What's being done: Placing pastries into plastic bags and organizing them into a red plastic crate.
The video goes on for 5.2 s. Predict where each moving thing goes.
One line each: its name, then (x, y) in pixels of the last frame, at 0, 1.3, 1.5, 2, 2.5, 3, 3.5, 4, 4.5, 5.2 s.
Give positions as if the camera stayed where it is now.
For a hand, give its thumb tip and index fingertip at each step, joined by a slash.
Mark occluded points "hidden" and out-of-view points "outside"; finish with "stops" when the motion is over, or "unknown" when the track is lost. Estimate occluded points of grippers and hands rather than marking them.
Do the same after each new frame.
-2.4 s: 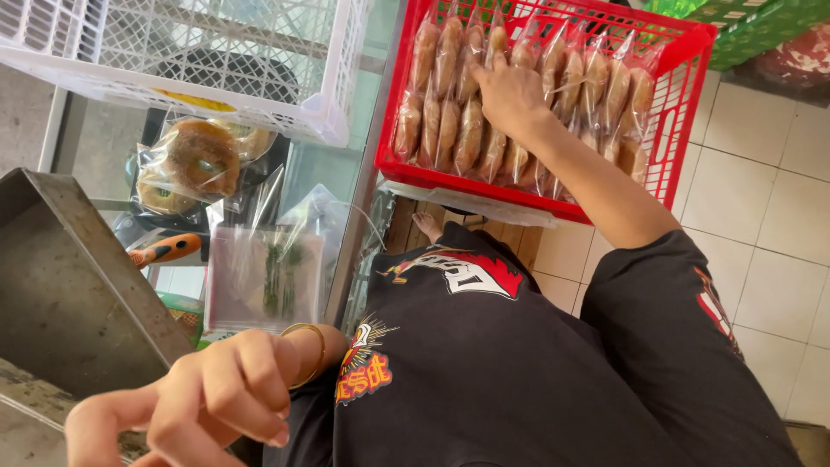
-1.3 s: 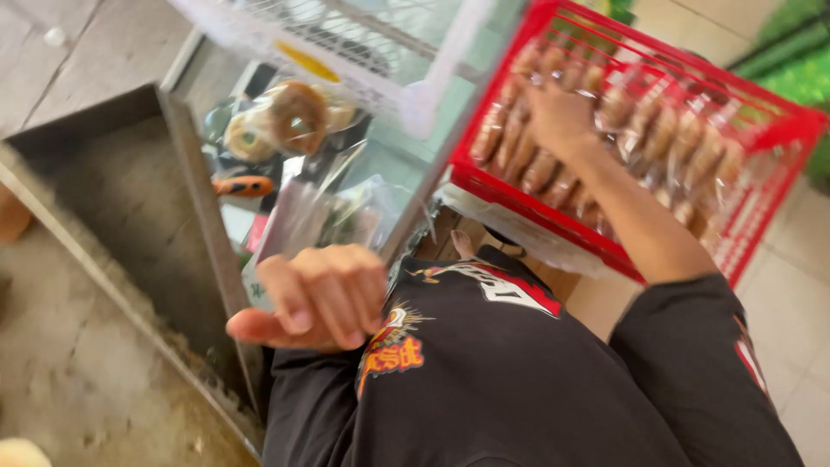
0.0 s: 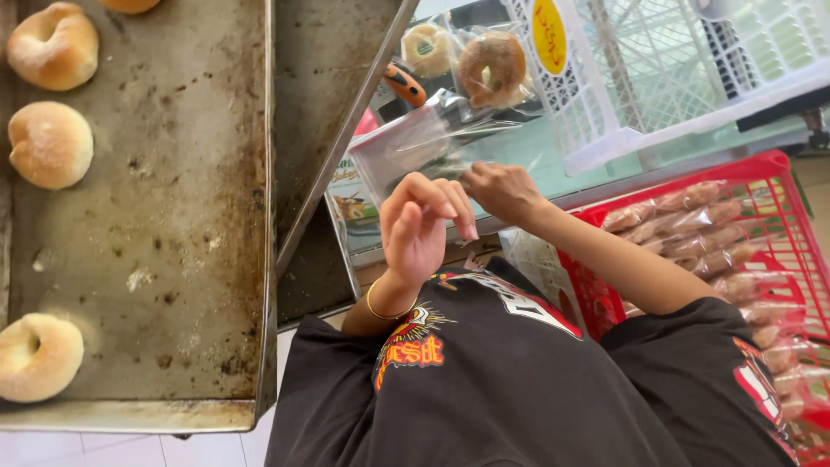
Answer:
clear plastic pastry bag: (447, 153) (488, 192) (473, 197) (395, 229) (414, 253) (421, 237) (396, 234) (406, 238) (342, 219) (326, 345)
left hand: (406, 208)/(444, 214) (442, 214)/(411, 164) (434, 214)/(443, 198) (391, 220)/(404, 228) (373, 227)/(343, 220) (377, 249)/(386, 226) (349, 248)/(348, 219) (396, 239)/(398, 205) (365, 271)/(358, 240) (260, 370)/(254, 349)
right hand: (470, 190)/(471, 177) (511, 169)/(515, 184) (506, 164)/(507, 176) (429, 235)/(434, 215) (436, 223)/(443, 216) (439, 204)/(450, 192) (481, 272)/(461, 238) (434, 233)/(416, 218) (372, 247)/(325, 222) (354, 298)/(366, 269)

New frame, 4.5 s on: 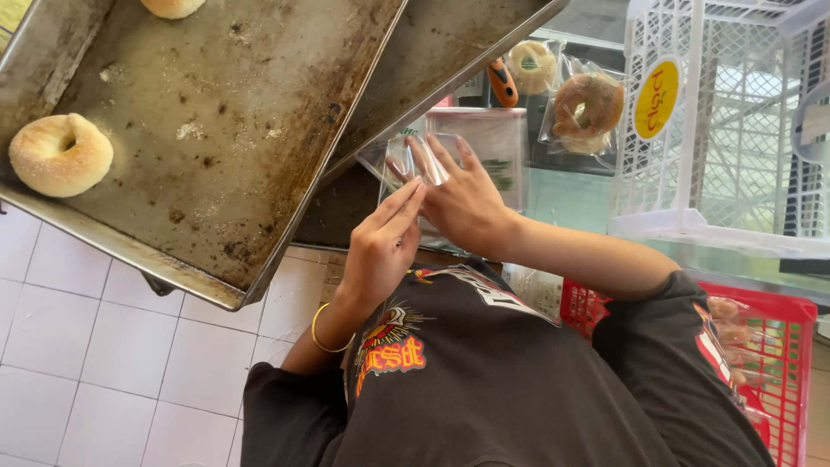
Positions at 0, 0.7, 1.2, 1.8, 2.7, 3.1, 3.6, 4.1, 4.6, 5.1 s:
ring-shaped golden pastry: (61, 156) (61, 156) (61, 156) (61, 156) (61, 156) (61, 156) (43, 157) (83, 156) (217, 107) (30, 13)
clear plastic pastry bag: (412, 162) (357, 260) (26, 52) (59, 11) (61, 27) (67, 35) (68, 32) (63, 29) (111, 37) (178, 91)
left hand: (410, 219)/(422, 185) (284, 255)/(291, 231) outside outside outside outside outside outside (30, 29)/outside (97, 52)/(112, 40)
right hand: (421, 204)/(393, 158) (405, 230)/(427, 210) (348, 169)/(362, 160) (270, 99)/(244, 35) (110, 140)/(100, 69) (104, 145)/(95, 90) (74, 135)/(69, 100) (76, 116)/(100, 123) (244, 94)/(217, 68) (120, 13)/outside

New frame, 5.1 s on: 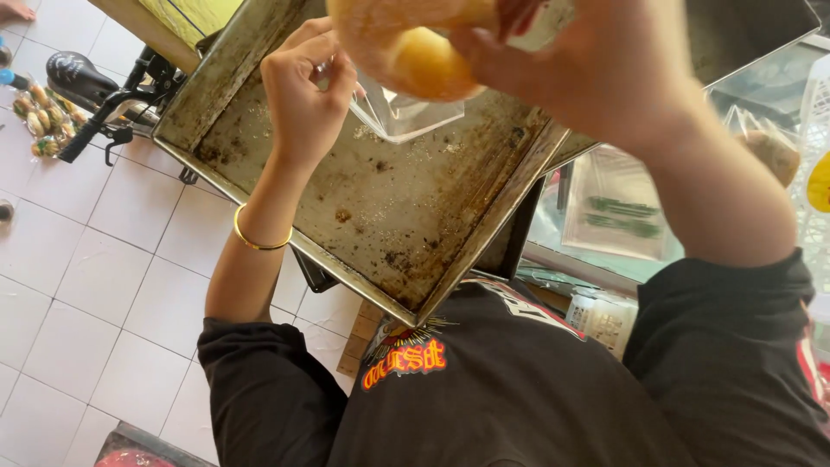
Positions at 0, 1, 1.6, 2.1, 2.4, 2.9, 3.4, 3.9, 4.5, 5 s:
ring-shaped golden pastry: (412, 39) (397, 85) (434, 115) (439, 139) (484, 113) (606, 163) (776, 262) (822, 306) outside outside
clear plastic pastry bag: (402, 104) (393, 88) (410, 121) (439, 115) (497, 98) (614, 142) (785, 245) (820, 296) outside outside
left hand: (342, 56)/(363, 48) (369, 57)/(391, 29) (407, 62)/(431, 86) (449, 79)/(479, 18) (441, 27)/outside (604, 59)/(640, 44) outside outside outside outside
right hand: (466, 43)/(479, 19) (413, 95)/(412, 68) (482, 59)/(482, 1) (459, 153)/(448, 118) (512, 119)/(508, 77) (704, 138)/(651, 117) outside outside outside outside

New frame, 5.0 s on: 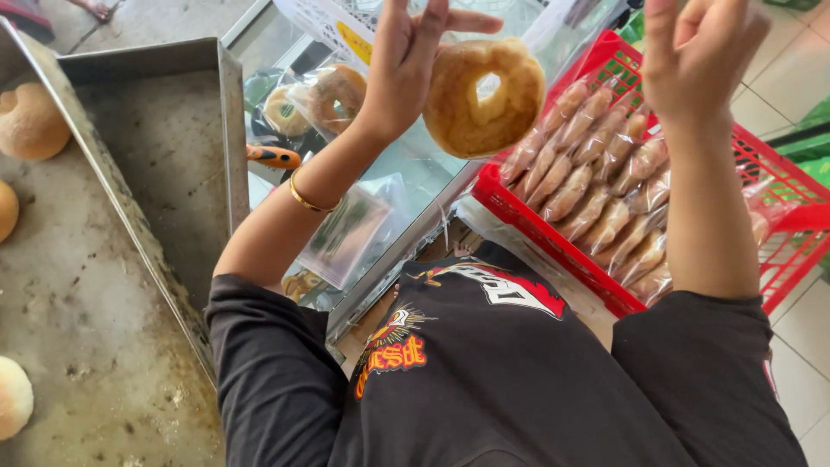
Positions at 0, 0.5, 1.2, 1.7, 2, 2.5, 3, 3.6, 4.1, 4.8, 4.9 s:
ring-shaped golden pastry: (484, 97) (546, 161) (577, 255) (531, 215) (527, 227) (536, 247) (504, 179) (481, 195) (472, 194) (473, 175) (474, 172)
clear plastic pastry bag: (486, 88) (547, 158) (580, 254) (537, 218) (531, 227) (539, 252) (500, 190) (480, 204) (472, 202) (469, 185) (469, 180)
left hand: (436, 2)/outside (515, 83)/(517, 32) (517, 193)/(520, 209) (509, 193)/(498, 162) (520, 214)/(553, 165) (540, 217)/(564, 206) (572, 136)/(558, 147) (539, 157)/(532, 166) (524, 144)/(515, 159) stops
right hand: (674, 4)/(693, 22) (620, 142)/(602, 124) (660, 233)/(670, 260) (583, 295)/(579, 310) (558, 340)/(573, 313) (647, 319)/(695, 267) (715, 297)/(720, 283) (686, 307)/(684, 281) (704, 313)/(692, 286) (707, 315)/(688, 280) (704, 309)/(687, 281)

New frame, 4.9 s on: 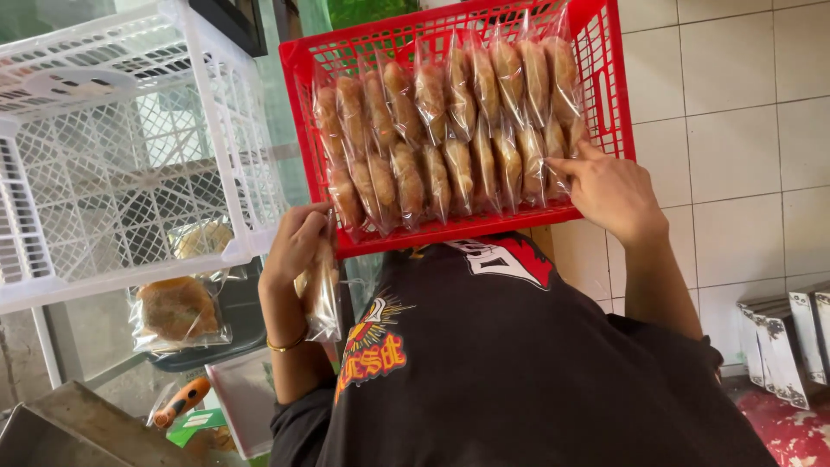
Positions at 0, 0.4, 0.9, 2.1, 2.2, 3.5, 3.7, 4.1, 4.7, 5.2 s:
right hand: (583, 178)/(553, 163) (574, 177)/(544, 152) (531, 191)/(498, 163) (433, 201)/(397, 180) (432, 200)/(396, 179) (378, 133)/(327, 122) (367, 144)/(324, 122) (404, 126)/(360, 98) (456, 113)/(421, 79) (484, 112)/(460, 60)

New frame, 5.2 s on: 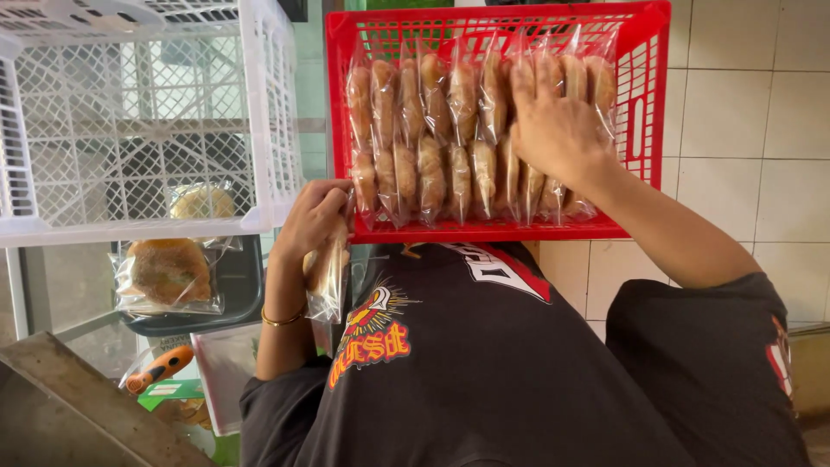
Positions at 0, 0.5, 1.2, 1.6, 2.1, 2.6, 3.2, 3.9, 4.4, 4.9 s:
ring-shaped golden pastry: (324, 265) (325, 256) (362, 205) (357, 195) (348, 193) (342, 185) (344, 187) (529, 125) (647, 63) (611, 91)
clear plastic pastry bag: (327, 275) (327, 267) (364, 221) (358, 201) (350, 198) (344, 189) (346, 190) (529, 125) (650, 63) (611, 91)
left hand: (340, 194)/(341, 212) (338, 192)/(342, 211) (357, 134)/(364, 149) (341, 114)/(345, 143) (311, 111)/(330, 140) (284, 113)/(308, 140) (300, 110)/(317, 138) (545, 59)/(543, 56) (575, 132)/(606, 109) (575, 144)/(595, 119)
right hand: (527, 119)/(512, 62) (578, 109)/(573, 57) (576, 73)/(591, 81) (572, 67)/(601, 67) (599, 21)/(557, 63) (566, 33)/(549, 62) (569, 42)/(584, 46) (552, 151)/(558, 89) (649, 81)/(693, 36) (601, 84)/(618, 60)

